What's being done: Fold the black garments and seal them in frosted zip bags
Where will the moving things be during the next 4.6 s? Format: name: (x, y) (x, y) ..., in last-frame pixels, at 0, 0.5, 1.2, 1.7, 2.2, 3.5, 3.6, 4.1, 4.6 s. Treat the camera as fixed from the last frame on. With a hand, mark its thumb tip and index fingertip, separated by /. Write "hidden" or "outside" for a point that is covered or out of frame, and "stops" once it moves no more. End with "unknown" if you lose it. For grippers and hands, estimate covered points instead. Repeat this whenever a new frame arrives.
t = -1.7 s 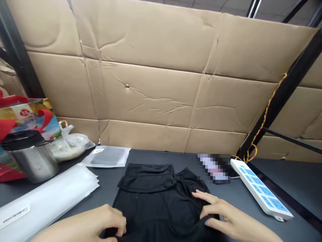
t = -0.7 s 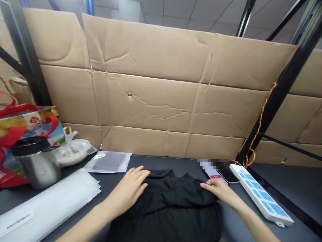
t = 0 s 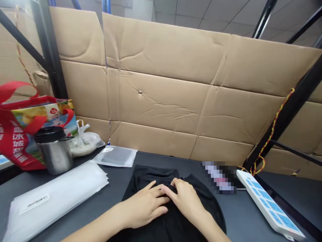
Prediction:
black garment: (164, 187) (168, 188) (156, 194) (158, 195) (160, 191) (153, 193) (154, 193) (159, 188) (161, 179)
frosted zip bag: (58, 195) (58, 195) (58, 195) (59, 187) (118, 162) (144, 168) (148, 165) (154, 168) (159, 174)
left hand: (166, 209)/(174, 202) (139, 198)/(150, 188) (144, 202)/(153, 189) (95, 197)/(98, 191) (128, 168)/(131, 172) (149, 178)/(153, 177) (151, 182)/(158, 179) (159, 177)/(158, 185) (159, 182)/(165, 173)
right hand: (168, 182)/(173, 189) (188, 183)/(199, 189) (150, 214)/(153, 190) (154, 215)/(151, 186) (159, 197)/(155, 182) (170, 213)/(145, 195) (168, 209)/(151, 185) (163, 190)/(153, 179) (152, 186)/(149, 177)

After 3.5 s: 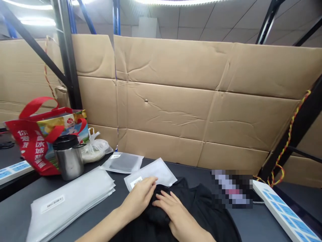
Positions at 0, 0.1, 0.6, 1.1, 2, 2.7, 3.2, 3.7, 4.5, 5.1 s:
black garment: (160, 203) (161, 203) (167, 197) (168, 188) (165, 185) (165, 185) (164, 183) (128, 161) (124, 157) (124, 157)
black garment: hidden hidden hidden hidden (177, 221) (177, 221) (177, 221) (177, 221) (171, 217) (171, 217)
frosted zip bag: (151, 176) (154, 173) (160, 176) (166, 182) (164, 185) (164, 185) (162, 183) (126, 161) (123, 157) (123, 157)
left hand: (155, 187)/(160, 186) (158, 190)/(164, 188) (166, 186)/(165, 194) (166, 191)/(172, 182) (183, 198)/(188, 197) (134, 203)/(141, 208) (165, 190)/(172, 180) (126, 165)/(134, 156) (145, 180)/(147, 176) (137, 200)/(142, 199)
right hand: (178, 226)/(152, 205) (176, 221)/(158, 194) (171, 200)/(159, 187) (159, 195)/(156, 185) (191, 195)/(185, 194) (188, 195)/(185, 200) (187, 196)/(183, 193) (184, 198)/(182, 189) (186, 182)/(182, 179) (191, 204)/(188, 207)

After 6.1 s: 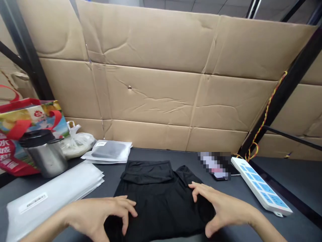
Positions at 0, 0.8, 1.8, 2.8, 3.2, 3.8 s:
black garment: (161, 198) (160, 184) (160, 184) (150, 185) (146, 184) (160, 183)
left hand: outside (128, 167)/(123, 173) (133, 176)/(139, 169) (147, 182)/(153, 174) (127, 176)/(129, 173) (150, 177)/(150, 177)
right hand: (209, 236)/(198, 206) (188, 169)/(190, 174) (190, 181)/(192, 178) (162, 170)/(162, 181) (170, 181)/(178, 183) (187, 169)/(187, 164)

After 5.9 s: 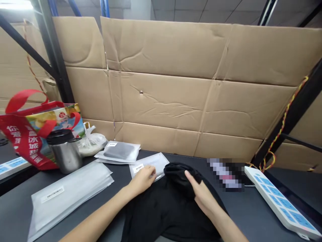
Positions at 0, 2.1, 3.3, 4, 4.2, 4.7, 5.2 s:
black garment: (180, 178) (160, 174) (157, 175) (157, 174) (159, 175) (134, 144) (128, 148)
frosted zip bag: (149, 167) (157, 170) (156, 176) (156, 174) (158, 175) (132, 144) (126, 148)
left hand: (154, 174)/(155, 176) (163, 180)/(167, 179) (177, 182)/(178, 182) (133, 188)/(137, 188) (143, 185)/(155, 173) (116, 152)/(131, 142) (109, 159)/(122, 147)
right hand: (186, 172)/(181, 168) (158, 181)/(154, 167) (183, 182)/(180, 184) (182, 183)/(181, 187) stops

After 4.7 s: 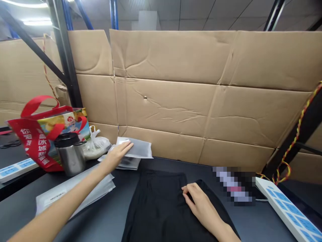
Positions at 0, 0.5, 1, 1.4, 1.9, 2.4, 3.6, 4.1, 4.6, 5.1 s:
black garment: (137, 149) (131, 152) (144, 155) stops
black garment: (166, 208) (166, 208) (166, 208) (173, 216) (173, 218) (185, 213) (193, 220) (196, 215) (204, 215) (192, 205)
frosted zip bag: (128, 163) (128, 163) (141, 167) (139, 165) stops
frosted zip bag: (135, 149) (129, 152) (142, 155) stops
frosted zip bag with black garment: (127, 168) (127, 168) (137, 172) (134, 170) stops
left hand: (119, 156)/(134, 146) (112, 164)/(126, 151) (126, 166)/(140, 154) (141, 169)/(148, 162) (145, 180)/(149, 182) (151, 195)/(162, 187) outside (138, 228)/(146, 232) (147, 201)/(145, 205) (150, 183)/(149, 185)
right hand: (188, 195)/(187, 198) (188, 195)/(186, 197) (188, 196)/(186, 199) (192, 186)/(189, 183) (194, 184)/(192, 185) (210, 189)/(211, 189) outside outside (235, 212)/(235, 220) (222, 207)/(225, 208)

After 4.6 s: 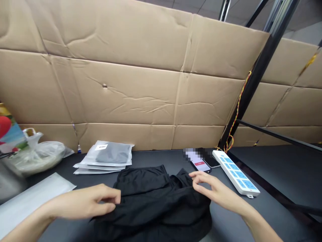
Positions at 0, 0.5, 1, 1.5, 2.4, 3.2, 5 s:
black garment: (156, 204) (155, 193) (158, 195) (145, 191) (161, 193) (156, 187) (153, 197)
frosted zip bag: (29, 200) (29, 200) (29, 200) (29, 200) (29, 200) (29, 200) (52, 193)
left hand: (114, 203)/(112, 208) (120, 182)/(120, 184) (168, 207)/(176, 189) (164, 210)/(169, 193) (138, 202)/(148, 187) (138, 195)/(142, 175) (67, 210)/(75, 201)
right hand: (195, 184)/(196, 190) (188, 182)/(191, 182) (190, 180)/(203, 186) (152, 182)/(156, 184) (181, 180)/(183, 177) (160, 197)/(150, 188) (149, 214)/(143, 185)

